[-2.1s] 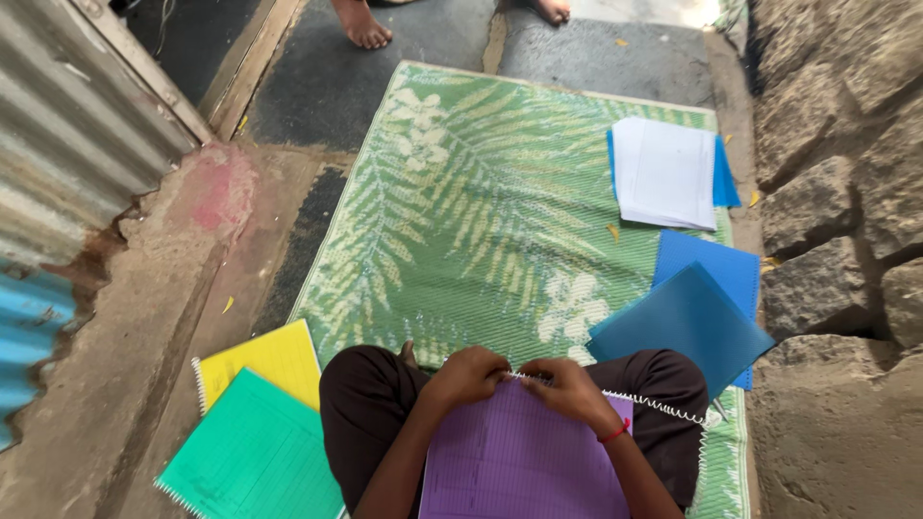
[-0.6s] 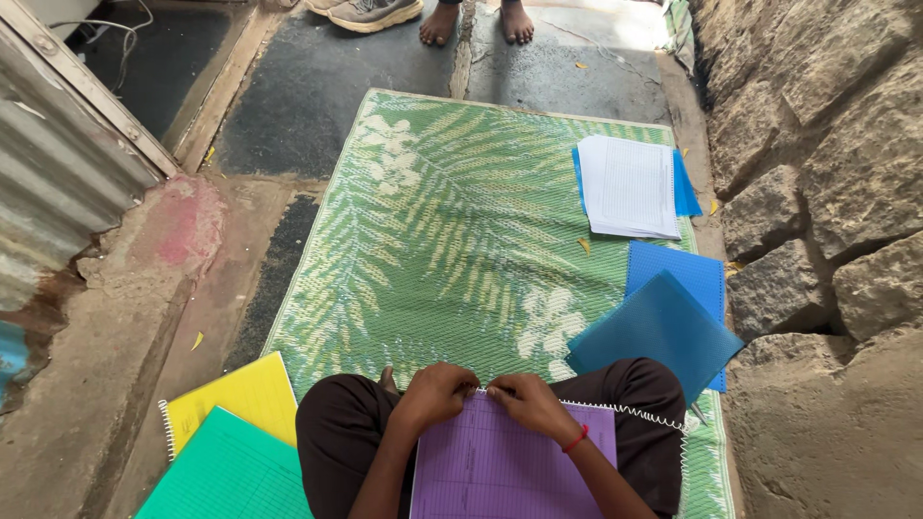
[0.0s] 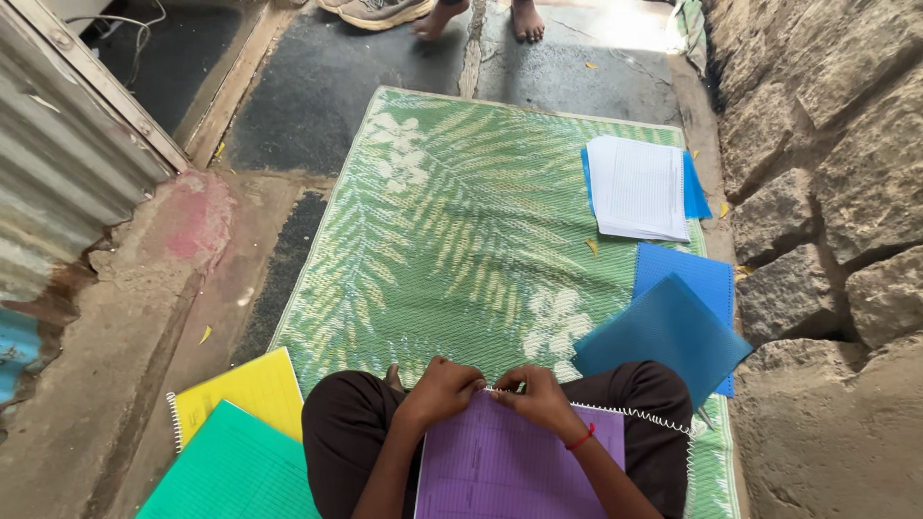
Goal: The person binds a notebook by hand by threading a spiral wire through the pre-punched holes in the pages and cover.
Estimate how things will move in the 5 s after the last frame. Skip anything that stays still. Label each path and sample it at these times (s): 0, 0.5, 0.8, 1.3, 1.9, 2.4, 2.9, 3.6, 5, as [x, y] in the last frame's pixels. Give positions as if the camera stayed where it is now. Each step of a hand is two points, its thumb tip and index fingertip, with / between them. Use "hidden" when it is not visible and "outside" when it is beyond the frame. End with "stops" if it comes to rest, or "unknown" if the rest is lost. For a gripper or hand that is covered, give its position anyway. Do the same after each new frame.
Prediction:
white spiral binding coil: [629, 412] [630, 411] [628, 414] [624, 410] [628, 412] [629, 416] [644, 418] [601, 416] [623, 424]
left hand: [483, 384]/[482, 387] [483, 390]/[484, 386] [482, 389]/[488, 386] [482, 388]/[479, 381] [485, 394]/[478, 388] [484, 395]/[480, 386] [492, 391]/[489, 379] [518, 403]/[516, 394] [613, 431]/[611, 418]
right hand: [495, 394]/[499, 389] [490, 395]/[499, 395] [497, 390]/[501, 393] [514, 393]/[512, 388] [520, 399]/[523, 393] [542, 404]/[543, 396] [563, 410]/[567, 407] [597, 415]/[599, 412] [627, 428]/[628, 413]

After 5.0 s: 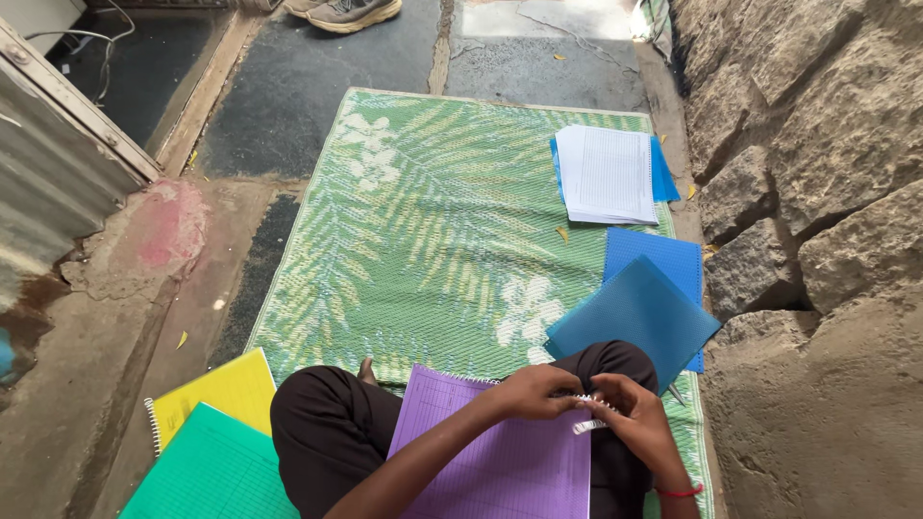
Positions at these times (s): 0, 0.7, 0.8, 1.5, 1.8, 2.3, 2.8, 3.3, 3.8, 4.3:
white spiral binding coil: [591, 401] [587, 408] [585, 406] [590, 413] [614, 418] [634, 416] [636, 410] [667, 382] [623, 382] [580, 374]
left hand: [580, 407]/[579, 395] [579, 408]/[573, 407] [577, 406]/[579, 401] [586, 416]/[587, 403] [587, 415]/[585, 411] [593, 408]/[601, 397] [592, 411]/[605, 403] [577, 400]/[591, 395] [571, 394]/[581, 387] [564, 381]/[577, 380]
right hand: [596, 405]/[596, 391] [592, 410]/[595, 405] [592, 411]/[596, 402] [598, 413]/[600, 410] [641, 435]/[636, 411] [679, 451]/[687, 418] [654, 409]/[647, 400] [834, 374]/[824, 368] [676, 354]/[664, 345] [594, 373]/[590, 358]

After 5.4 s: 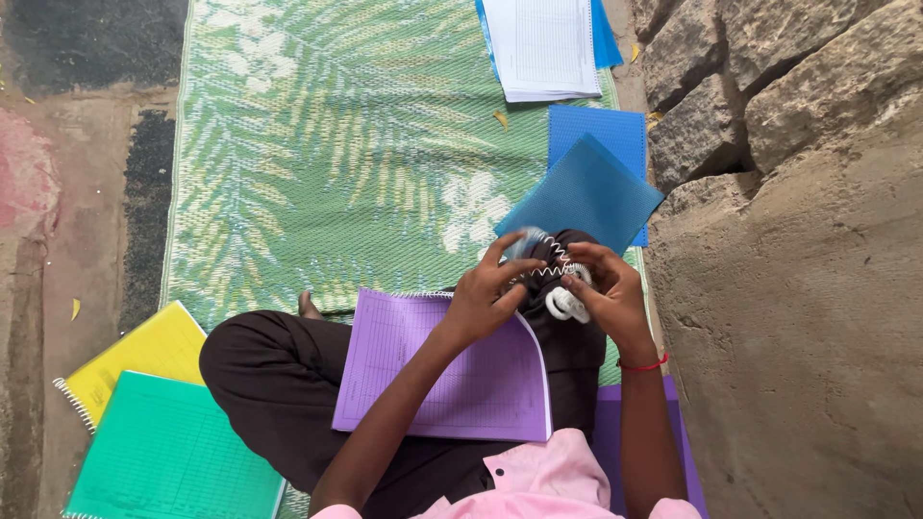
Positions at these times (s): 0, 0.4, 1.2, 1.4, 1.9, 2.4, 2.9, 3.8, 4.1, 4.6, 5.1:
white spiral binding coil: [555, 271] [544, 276] [539, 285] [541, 286] [537, 292] [535, 287] [535, 303] [634, 283] [566, 296] [575, 311] [591, 327]
left hand: [517, 290]/[538, 265] [506, 288]/[539, 264] [520, 288]/[517, 289] [534, 288]/[521, 291] [515, 271]/[514, 263] [526, 288]/[528, 283] [525, 284]/[528, 278] [535, 283]/[538, 274] [560, 310]/[555, 261] [561, 342]/[572, 296] [531, 306]/[537, 311]
right hand: [565, 280]/[571, 248] [549, 284]/[552, 260] [546, 286]/[548, 274] [555, 281]/[554, 276] [539, 282]/[546, 282] [542, 284]/[544, 279] [538, 287]/[539, 277] [652, 276]/[670, 268] [581, 291]/[596, 265] [653, 280]/[704, 249] unknown

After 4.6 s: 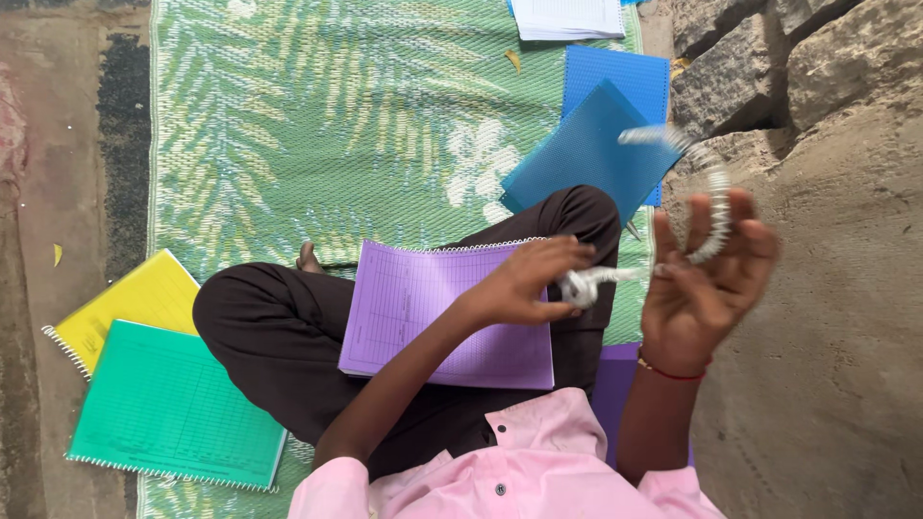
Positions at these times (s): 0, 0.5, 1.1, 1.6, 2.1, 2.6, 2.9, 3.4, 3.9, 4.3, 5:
purple notebook: [450, 313] [449, 316] [446, 311] [445, 312] [446, 302] [451, 293] [457, 290] [414, 376] [391, 406] [405, 388] [445, 360]
white spiral binding coil: [591, 281] [606, 296] [558, 269] [557, 260] [610, 247] [586, 222] [582, 242] [554, 288] [553, 282] [554, 291] [531, 271]
left hand: [572, 310]/[588, 262] [542, 272]/[548, 277] [552, 264]/[547, 257] [515, 217]/[519, 229] [512, 217]/[522, 227] [511, 233]/[504, 230] [541, 243]/[521, 240] [451, 273]/[439, 280] [411, 311]/[402, 310] [450, 294]/[443, 296] [421, 289]/[421, 281]

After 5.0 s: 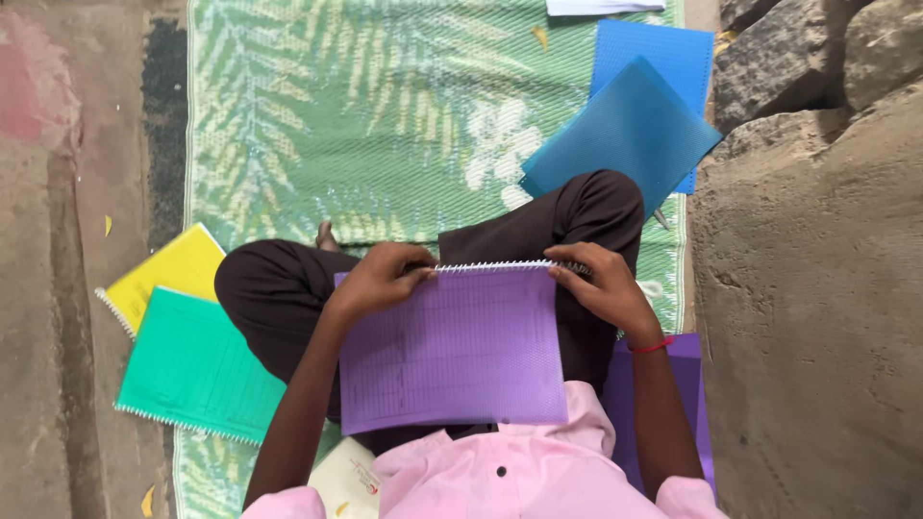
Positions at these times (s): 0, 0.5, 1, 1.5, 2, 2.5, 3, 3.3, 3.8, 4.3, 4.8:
purple notebook: [451, 347] [447, 341] [450, 349] [450, 353] [458, 349] [465, 349] [464, 357] [460, 356] [464, 353] [467, 355] [471, 355]
white spiral binding coil: [545, 264] [531, 261] [518, 266] [517, 271] [520, 268] [521, 268] [525, 274] [518, 272] [518, 269] [538, 272] [536, 269]
left hand: [431, 274]/[432, 266] [392, 268]/[397, 261] [392, 271]/[391, 268] [393, 280]/[395, 255] [390, 276]/[397, 267] [395, 275]/[403, 270] [397, 279]/[402, 272] [393, 278]/[398, 271] [396, 274]/[395, 267] [414, 280]/[399, 264] [418, 284]/[413, 266]
right hand: [554, 274]/[554, 258] [547, 267]/[548, 257] [530, 269]/[533, 261] [529, 270]/[532, 265] [535, 265]/[540, 261] [417, 284]/[400, 270] [414, 279]/[409, 274] [411, 280]/[404, 275] [406, 277]/[402, 259] [429, 280]/[437, 272] [438, 286]/[443, 268]

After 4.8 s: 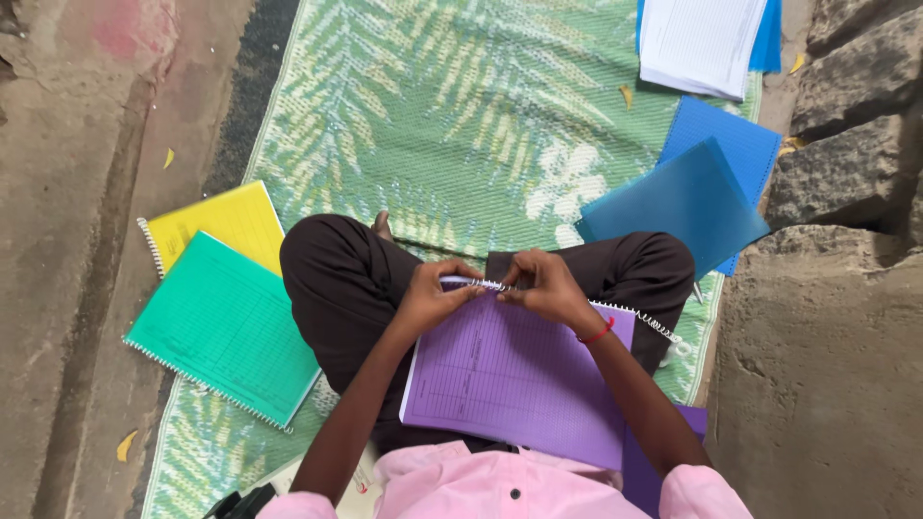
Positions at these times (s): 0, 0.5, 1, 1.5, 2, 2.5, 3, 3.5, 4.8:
left hand: [482, 292]/[480, 274] [480, 289]/[478, 268] [477, 285]/[476, 260] [482, 288]/[479, 278] [479, 288]/[477, 255] [480, 277]/[472, 276] [482, 281]/[479, 252] [483, 288]/[480, 248] [480, 283]/[475, 264]

